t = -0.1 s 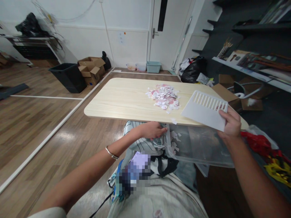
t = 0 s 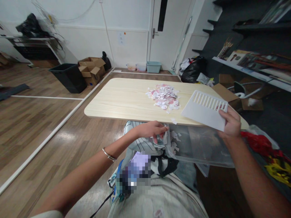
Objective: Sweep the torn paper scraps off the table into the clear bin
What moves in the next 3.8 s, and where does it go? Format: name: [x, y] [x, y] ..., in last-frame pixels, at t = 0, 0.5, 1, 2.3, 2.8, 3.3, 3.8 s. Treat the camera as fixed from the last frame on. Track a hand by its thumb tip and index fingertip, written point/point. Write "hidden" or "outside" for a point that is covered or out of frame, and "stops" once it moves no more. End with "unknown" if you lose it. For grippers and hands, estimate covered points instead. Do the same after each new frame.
white slotted plastic scraper: [206, 110] [205, 111] [203, 111] [149, 127] [146, 127] [146, 128] hidden
left hand: [176, 132]/[161, 137] [173, 139]/[165, 139] [136, 94]/[133, 99] [125, 100]/[125, 99] stops
right hand: [216, 111]/[216, 105] [216, 111]/[216, 106] [213, 110]/[214, 106] [160, 127]/[156, 131] [156, 127]/[153, 131] [158, 127]/[152, 132] unknown

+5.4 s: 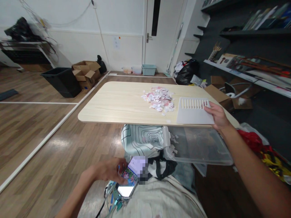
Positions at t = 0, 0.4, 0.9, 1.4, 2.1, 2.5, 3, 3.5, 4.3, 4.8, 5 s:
left hand: [126, 185]/[124, 173] [129, 178]/[127, 170] [130, 172]/[123, 168] [132, 172]/[124, 170] [130, 171]/[124, 170] [131, 172]/[124, 170] [132, 168]/[124, 171] [131, 172]/[125, 171] [136, 157]/[126, 167] [123, 154]/[118, 161] [117, 119]/[112, 126]

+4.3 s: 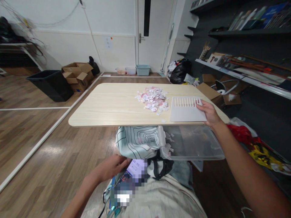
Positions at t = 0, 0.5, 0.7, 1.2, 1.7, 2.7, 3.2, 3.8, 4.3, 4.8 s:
left hand: [133, 159]/[123, 169] [118, 157]/[113, 165] [109, 121]/[105, 129] [122, 193]/[124, 176] [126, 180]/[125, 174] [100, 115]/[95, 123] [105, 108]/[101, 110] [103, 104]/[95, 109] [104, 106]/[102, 110] [105, 106]/[102, 110]

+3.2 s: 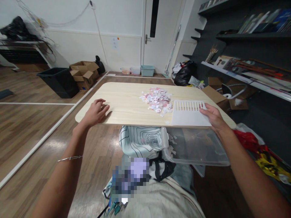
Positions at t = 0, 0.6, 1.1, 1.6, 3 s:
left hand: [110, 107]/[105, 109] [107, 102]/[99, 107] [108, 105]/[106, 108] stops

